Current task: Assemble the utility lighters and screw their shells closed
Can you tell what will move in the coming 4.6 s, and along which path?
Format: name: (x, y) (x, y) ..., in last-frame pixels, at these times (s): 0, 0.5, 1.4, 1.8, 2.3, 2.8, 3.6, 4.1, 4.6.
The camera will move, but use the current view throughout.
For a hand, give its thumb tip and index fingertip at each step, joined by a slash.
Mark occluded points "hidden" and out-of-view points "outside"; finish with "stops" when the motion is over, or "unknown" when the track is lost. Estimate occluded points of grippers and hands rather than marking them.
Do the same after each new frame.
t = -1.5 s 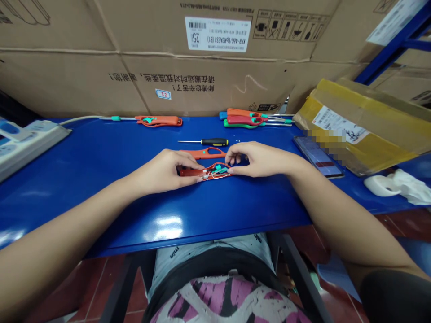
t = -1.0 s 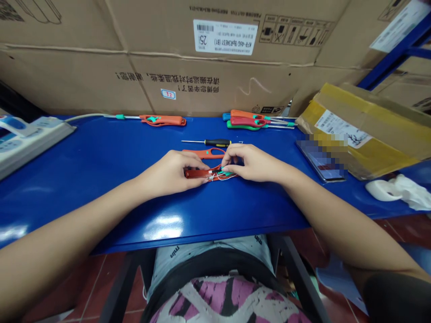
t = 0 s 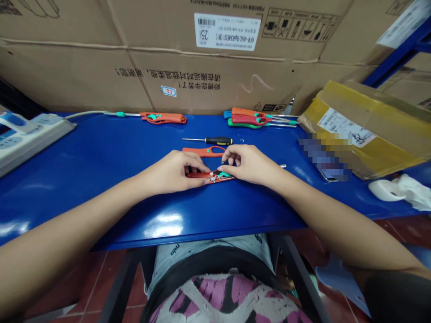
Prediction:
left hand: (210, 182)/(212, 176) (208, 181)/(213, 174) (214, 184)/(221, 176) (214, 184)/(221, 176) (212, 183)/(223, 176) (213, 183)/(222, 175) (213, 185)/(220, 180) (211, 186)/(222, 178) (214, 189)/(227, 172)
right hand: (221, 167)/(224, 165) (237, 173)/(234, 177) (235, 172)/(237, 179) (235, 172)/(237, 179) (235, 172)/(233, 173) (233, 174)/(232, 178) (229, 174)/(231, 179) (232, 176)/(234, 182) (232, 181)/(232, 174)

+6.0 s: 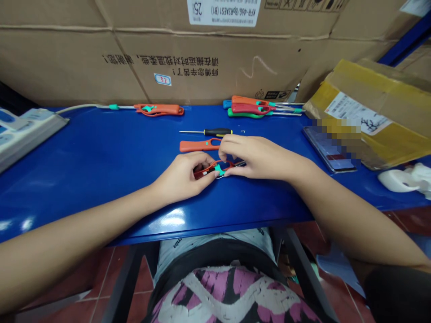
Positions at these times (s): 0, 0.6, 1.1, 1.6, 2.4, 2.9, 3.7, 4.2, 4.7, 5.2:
left hand: (219, 174)/(216, 171) (217, 177)/(217, 173) (222, 176)/(219, 172) (222, 177)/(224, 171) (224, 180)/(223, 174) (222, 182)/(227, 173) (222, 185)/(223, 173) (218, 179)/(218, 173) (216, 179)/(215, 176) (219, 181)/(215, 178)
right hand: (226, 172)/(224, 164) (229, 183)/(233, 176) (231, 179)/(238, 177) (229, 179)/(231, 179) (230, 180)/(239, 178) (229, 179)/(240, 177) (229, 182)/(237, 181) (228, 177)/(228, 173) (219, 179)/(225, 174) (219, 179)/(225, 176)

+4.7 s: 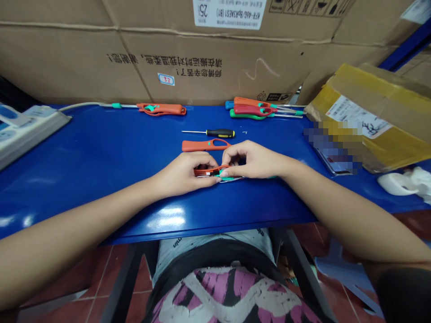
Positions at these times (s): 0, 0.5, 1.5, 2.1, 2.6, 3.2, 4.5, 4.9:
teal lighter trigger: (224, 175) (225, 176) (223, 171) (219, 171) (220, 171) (223, 170) (218, 164) (221, 164)
left hand: (218, 179)/(217, 176) (221, 181)/(217, 178) (217, 173)/(219, 171) (213, 177)/(217, 173) (214, 175)/(217, 172) (220, 174)/(220, 171) (212, 172)/(219, 167) (216, 172)/(221, 169)
right hand: (221, 179)/(226, 174) (221, 179)/(226, 176) (222, 174)/(222, 170) (218, 173)/(221, 170) (228, 178)/(229, 174) (230, 175)/(231, 173) (223, 168)/(218, 157) (232, 168)/(227, 159)

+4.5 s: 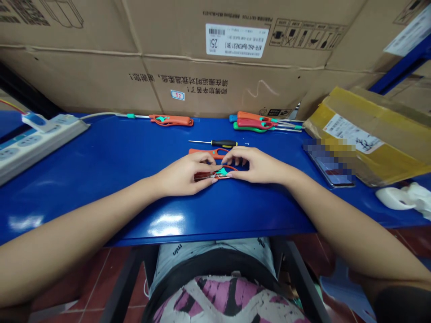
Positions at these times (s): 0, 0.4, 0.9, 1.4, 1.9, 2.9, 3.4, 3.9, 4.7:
left hand: (216, 180)/(223, 175) (220, 179)/(224, 177) (221, 176)/(221, 177) (222, 175)/(220, 177) (222, 175)/(219, 177) (222, 177)/(220, 166) (222, 176)/(223, 169) (224, 177)/(224, 170) (213, 172)/(213, 170)
right hand: (227, 176)/(222, 166) (235, 177)/(231, 168) (232, 175)/(233, 173) (231, 176)/(233, 175) (231, 175)/(234, 176) (235, 175)/(231, 169) (237, 174)/(228, 172) (223, 176)/(226, 173) (224, 175)/(227, 174)

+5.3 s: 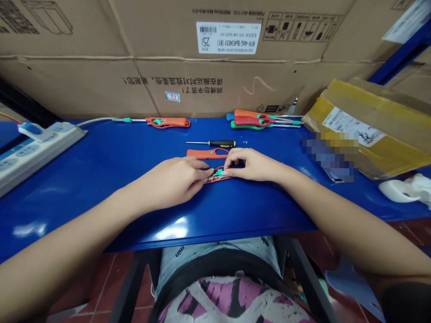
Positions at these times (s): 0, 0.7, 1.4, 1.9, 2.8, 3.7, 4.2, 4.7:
left hand: (207, 180)/(214, 180) (210, 173)/(211, 173) (211, 173)/(209, 176) (210, 175)/(207, 173) (216, 178)/(213, 176) (213, 181)/(215, 180) (213, 181)/(214, 180) (216, 179)/(216, 179)

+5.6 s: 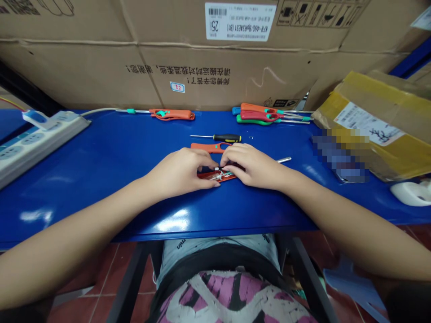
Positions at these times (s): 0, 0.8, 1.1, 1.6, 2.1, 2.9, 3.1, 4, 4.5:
teal lighter trigger: hidden hidden hidden hidden hidden (236, 169) (237, 166) (228, 161) (232, 166)
left hand: (218, 183)/(217, 174) (221, 179)/(219, 176) (220, 180)/(221, 175) (218, 180)/(215, 179) (218, 181)/(213, 181) (219, 180)/(219, 178) (219, 180)/(219, 178) (227, 160)/(223, 167) (230, 165)/(225, 165)
right hand: (225, 168)/(224, 171) (225, 172)/(223, 174) (226, 171)/(224, 175) (226, 172)/(227, 175) (224, 172)/(221, 175) (243, 163)/(243, 169) (244, 160)/(244, 166) (234, 168)/(237, 167) (229, 166)/(228, 163)

